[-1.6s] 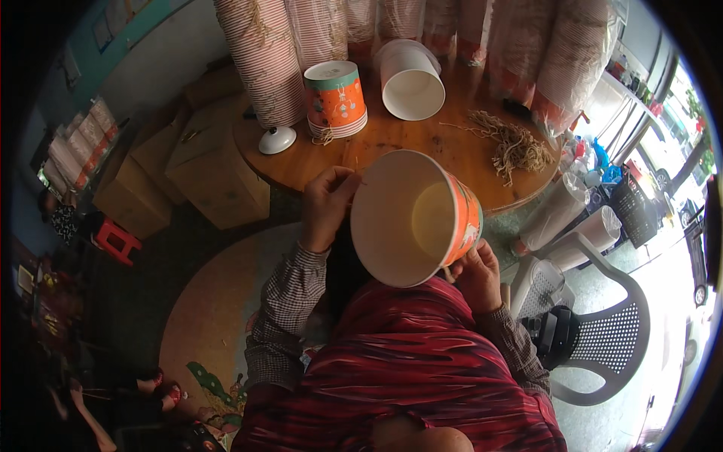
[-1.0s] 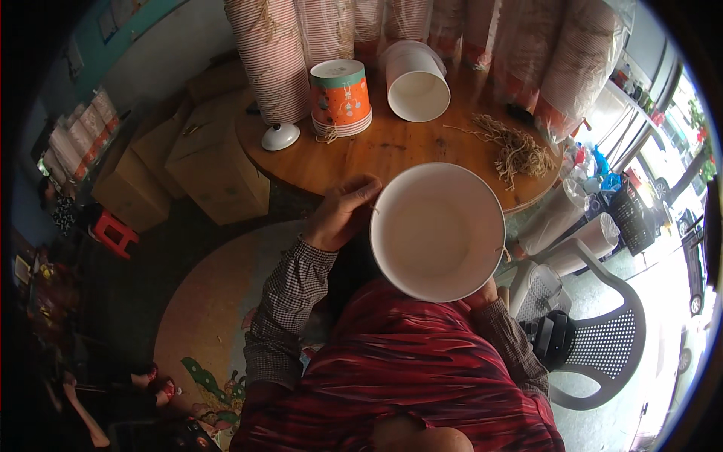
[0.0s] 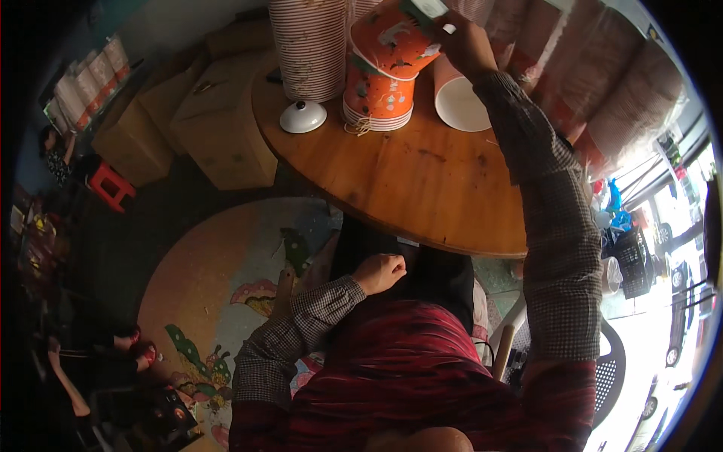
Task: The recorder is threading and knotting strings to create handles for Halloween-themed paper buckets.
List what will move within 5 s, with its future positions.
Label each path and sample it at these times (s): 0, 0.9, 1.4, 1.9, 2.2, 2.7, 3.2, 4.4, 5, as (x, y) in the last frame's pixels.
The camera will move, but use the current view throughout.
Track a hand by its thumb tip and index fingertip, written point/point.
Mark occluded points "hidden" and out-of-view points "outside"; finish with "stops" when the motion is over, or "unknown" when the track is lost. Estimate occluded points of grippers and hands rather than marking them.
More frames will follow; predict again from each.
orange Halloween paper bucket: (395, 37) (378, 75) (376, 76) (382, 71) stops
orange Halloween paper bucket: (463, 104) (463, 104) (463, 104) (463, 104) (463, 104) (468, 104) (467, 102) (459, 122) (493, 157)
left hand: (406, 271)/(401, 269) (396, 282)/(390, 277) (394, 288)/(392, 279) (403, 271)/(393, 270) (419, 229)/(425, 221) (435, 110)/(425, 104) (429, 111)/(422, 109) (421, 93)/(450, 102) (434, 102)/(439, 112)
right hand: (436, 29)/(439, 26) (384, 52)/(389, 45) (389, 58)/(385, 52) (411, 101)/(414, 95) (446, 139)/(453, 140) (495, 122)/(503, 124) (492, 125)/(496, 124) (496, 147)/(485, 142) (514, 161)/(519, 162)

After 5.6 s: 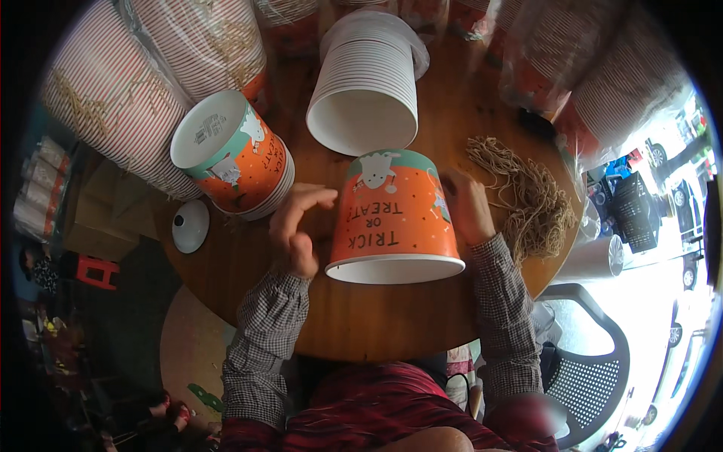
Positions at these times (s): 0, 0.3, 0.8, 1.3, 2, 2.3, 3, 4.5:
orange Halloween paper bucket: (394, 217) (403, 216) (403, 216) (362, 243) (366, 299) stops
piece of twine: hidden (455, 185) (462, 169) (463, 196) (443, 201) (394, 178) (401, 199) (452, 206)
left hand: (301, 232)/(330, 189) (301, 201)/(327, 193) (325, 182)/(337, 174) (342, 159)/(366, 170) (381, 186)/(373, 195) (354, 170)/(353, 188) (356, 175)/(356, 194) (367, 187)/(366, 195)
right hand: (443, 184)/(443, 179) (464, 176)/(467, 171) (458, 168)/(463, 167) (410, 169)/(408, 173) (387, 199)/(386, 197) (451, 168)/(450, 166) (450, 166)/(446, 158) (378, 200)/(382, 195)

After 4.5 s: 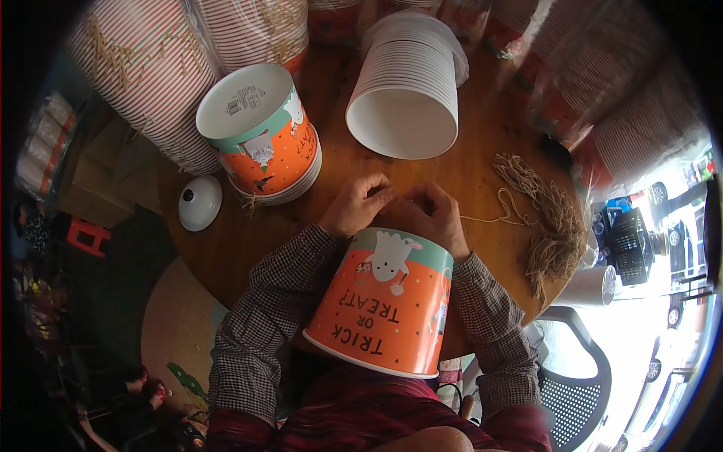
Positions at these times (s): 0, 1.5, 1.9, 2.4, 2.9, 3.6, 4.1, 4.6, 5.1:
orange Halloween paper bucket: (382, 302) (382, 302) (382, 302) (382, 302) (382, 302) (382, 302) (382, 302) (391, 303) (411, 281)
piece of twine: (477, 219) (476, 219) (476, 218) (476, 219) (476, 219) (476, 220) (488, 220) (469, 201) (468, 215)
left hand: (397, 188)/(394, 196) (398, 194)/(398, 197) (397, 192)/(394, 197) (397, 194)/(394, 191) (394, 189)/(392, 187) (394, 188)/(390, 187) (392, 188)/(390, 186) (362, 255)/(391, 222) (363, 238)/(372, 230)
right hand: (406, 203)/(410, 198) (411, 199)/(415, 196) (414, 200)/(414, 200) (414, 197)/(416, 197) (413, 199)/(413, 197) (411, 201)/(412, 201) (433, 186)/(431, 191) (496, 196)/(488, 197) (492, 184)/(486, 187)

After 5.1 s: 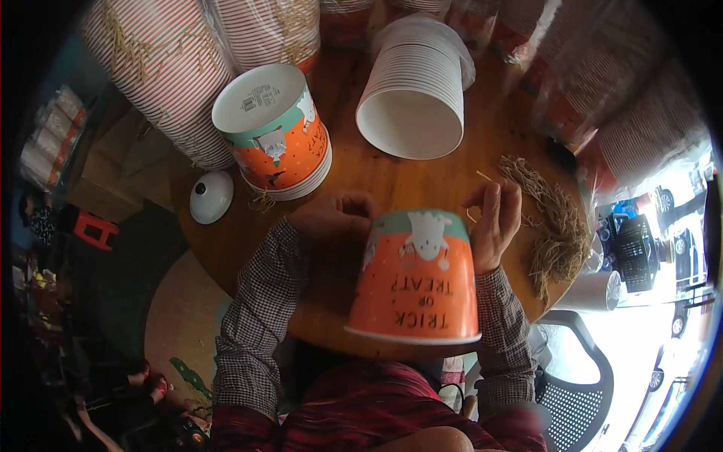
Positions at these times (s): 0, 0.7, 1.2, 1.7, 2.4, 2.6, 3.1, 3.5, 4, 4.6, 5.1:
orange Halloween paper bucket: (416, 276) (405, 204) (398, 191) (382, 172) (400, 168) (399, 168) (407, 170) (405, 168) (388, 162) (392, 160) (374, 166)
piece of twine: (472, 212) (471, 209) (519, 219) (508, 225) (495, 224) (493, 223) (492, 226) (491, 226) (486, 225) (509, 223) (513, 207)
left hand: (371, 233)/(379, 226) (345, 165)/(356, 144) (334, 194)/(342, 171) (423, 237)/(406, 194) (409, 223)/(408, 197) (408, 228)/(405, 195) (399, 229)/(407, 215) (398, 223)/(408, 221) (400, 227)/(404, 219) (452, 218)/(460, 210) (448, 222)/(454, 209)
right hand: (496, 183)/(490, 186) (492, 185)/(484, 187) (482, 194)/(477, 194) (449, 211)/(446, 213) (428, 228)/(435, 223) (425, 228)/(432, 223) (420, 231)/(429, 223) (420, 231)/(427, 222) (417, 230)/(425, 219) (447, 211)/(442, 202) (467, 220)/(465, 213)

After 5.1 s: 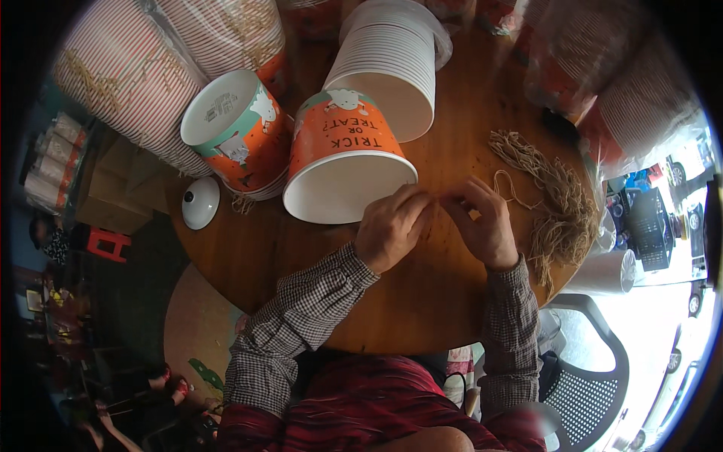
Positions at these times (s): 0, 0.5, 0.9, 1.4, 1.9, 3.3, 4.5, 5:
piece of twine: (499, 186) (501, 177) (498, 180) (499, 178) (455, 188) (494, 189) (493, 189) (486, 204)
left hand: (429, 208)/(432, 193) (427, 199)/(429, 205) (427, 202)/(430, 205) (435, 211)/(438, 201) (427, 203)/(427, 189) (422, 200)/(424, 186) (424, 196)/(423, 189) (418, 189)/(419, 189)
right hand: (448, 205)/(445, 197) (466, 184)/(465, 187) (441, 198)/(437, 198) (461, 190)/(459, 197) (470, 184)/(470, 182) (432, 198)/(432, 200) (434, 197)/(435, 193) (429, 206)/(432, 201)

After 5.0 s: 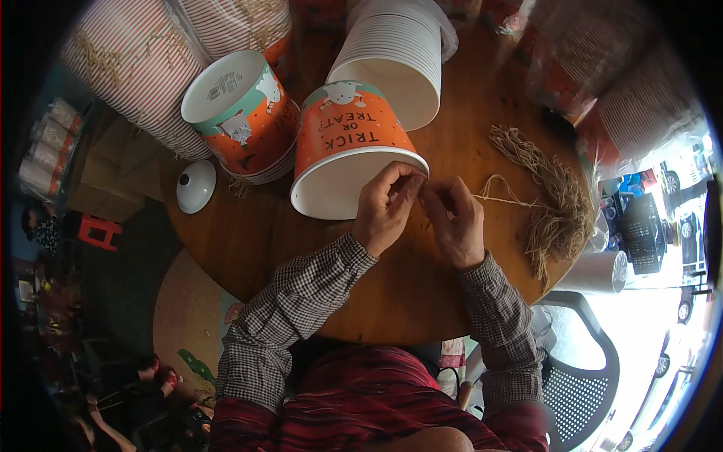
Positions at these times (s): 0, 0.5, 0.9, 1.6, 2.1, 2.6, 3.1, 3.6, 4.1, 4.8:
left hand: (421, 177)/(421, 178) (421, 179)/(420, 176) (431, 186)/(429, 177) (426, 183)/(429, 179) (424, 182)/(428, 178) (425, 186)/(428, 175) (427, 190)/(432, 191) (419, 183)/(430, 187) (417, 181)/(427, 185) (420, 181)/(432, 179)

